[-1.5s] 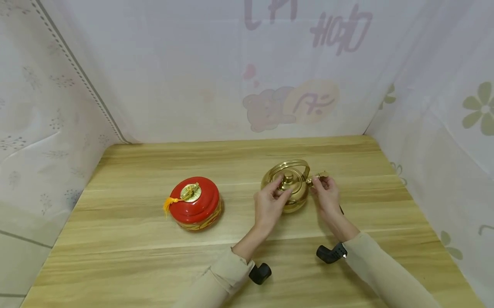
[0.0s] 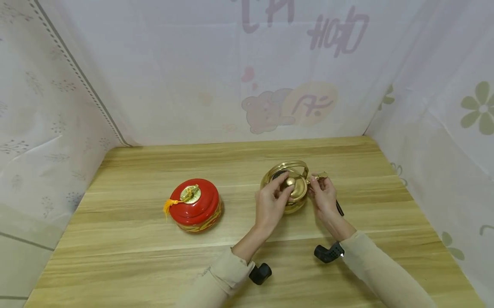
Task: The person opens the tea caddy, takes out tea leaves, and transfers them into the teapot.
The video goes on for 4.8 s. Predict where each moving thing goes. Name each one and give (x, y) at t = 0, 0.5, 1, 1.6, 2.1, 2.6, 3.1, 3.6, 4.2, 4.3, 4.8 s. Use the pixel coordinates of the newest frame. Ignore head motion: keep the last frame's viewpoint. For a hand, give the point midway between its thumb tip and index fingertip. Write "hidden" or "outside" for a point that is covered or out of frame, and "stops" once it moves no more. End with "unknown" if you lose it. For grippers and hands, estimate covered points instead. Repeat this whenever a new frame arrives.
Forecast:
gold teapot lid: (293, 186) (281, 223) (271, 234) (268, 238) (268, 239) (267, 240) (262, 242) stops
left hand: (286, 181) (275, 221) (266, 232) (264, 238) (264, 239) (261, 236) (242, 225) (204, 206) (180, 196) stops
right hand: (307, 176) (307, 177) (307, 176) (306, 176) (307, 176) (316, 178) (335, 180) (284, 180) (229, 192) (224, 193) (209, 197)

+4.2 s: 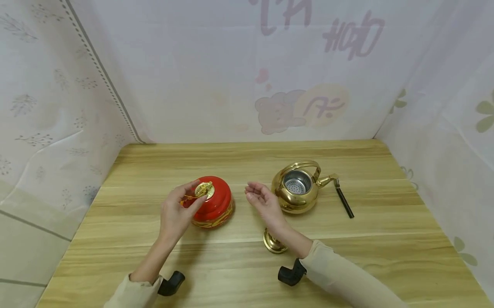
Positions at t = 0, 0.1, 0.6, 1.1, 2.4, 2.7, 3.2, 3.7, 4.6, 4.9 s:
red caddy lid with tassel: (208, 193) (208, 193) (207, 192) (207, 192) (208, 192) (206, 191) (184, 205) (166, 236) (170, 253) (170, 254)
left hand: (195, 192) (195, 191) (197, 190) (197, 192) (197, 192) (195, 191) (172, 205) (154, 237) (158, 255) (159, 256)
right hand: (242, 190) (237, 190) (222, 195) unknown

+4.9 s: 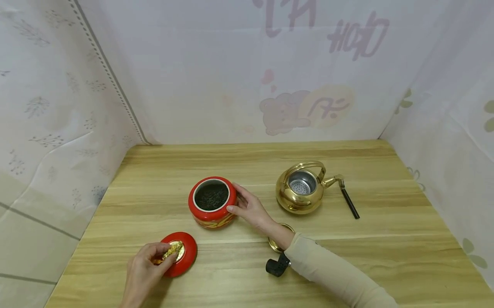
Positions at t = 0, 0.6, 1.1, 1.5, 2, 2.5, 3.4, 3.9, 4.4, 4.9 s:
black-handled tea scoop: (349, 200) (349, 200) (349, 200) (349, 200) (349, 200) (349, 200) (348, 198) (357, 192) (376, 182) (346, 169)
left hand: (165, 255) (166, 252) (167, 220) (177, 206) (188, 200) (192, 201) (194, 201) unknown
right hand: (224, 195) (224, 195) (240, 201) (272, 201) (343, 188) (350, 207) (353, 212) (363, 199) (385, 185) (359, 175)

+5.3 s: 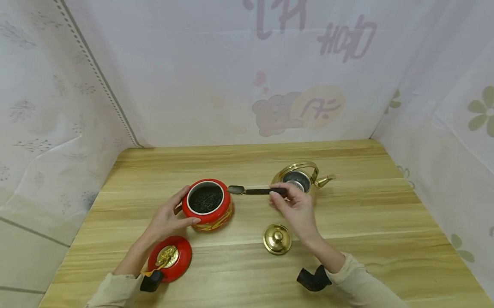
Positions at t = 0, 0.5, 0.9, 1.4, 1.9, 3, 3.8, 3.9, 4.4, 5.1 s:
black-handled tea scoop: (258, 191) (227, 194) (226, 191) (220, 196) (217, 198) (226, 194) (234, 191) (235, 190) (257, 186) (323, 184)
right hand: (265, 192) (227, 191) (217, 194) (211, 199) (206, 200) (218, 196) (237, 190) (239, 190) (267, 188) (335, 189)

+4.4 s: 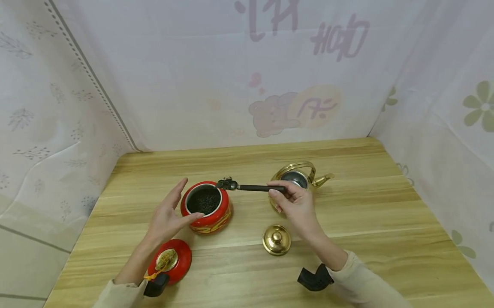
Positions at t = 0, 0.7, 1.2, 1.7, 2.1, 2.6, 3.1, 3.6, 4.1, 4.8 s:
black-handled tea scoop: (252, 187) (317, 184) (328, 187) (322, 187) (319, 186) (314, 183) (313, 182) (319, 186) (284, 188) (228, 193)
left hand: (188, 197) (243, 196) (269, 192) (275, 188) (275, 188) (276, 188) (276, 188) (273, 189) (233, 210) (186, 205)
right hand: (263, 189) (331, 189) (340, 192) (331, 189) (326, 188) (319, 183) (319, 182) (331, 188) (294, 189) (231, 191)

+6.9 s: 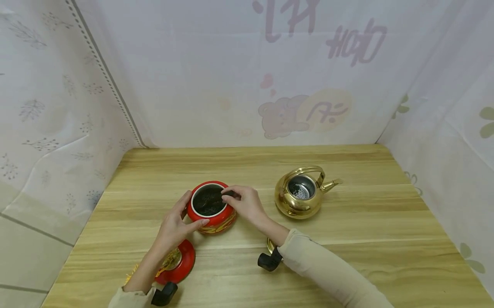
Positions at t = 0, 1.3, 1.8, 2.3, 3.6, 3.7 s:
black-handled tea scoop: (224, 196) (270, 185) (323, 187) (343, 192) (326, 190) (324, 189)
left hand: (192, 207) (205, 197) (256, 192) (276, 193) unknown
right hand: (215, 196) (283, 185) (338, 190) (358, 195) (332, 188) (329, 187)

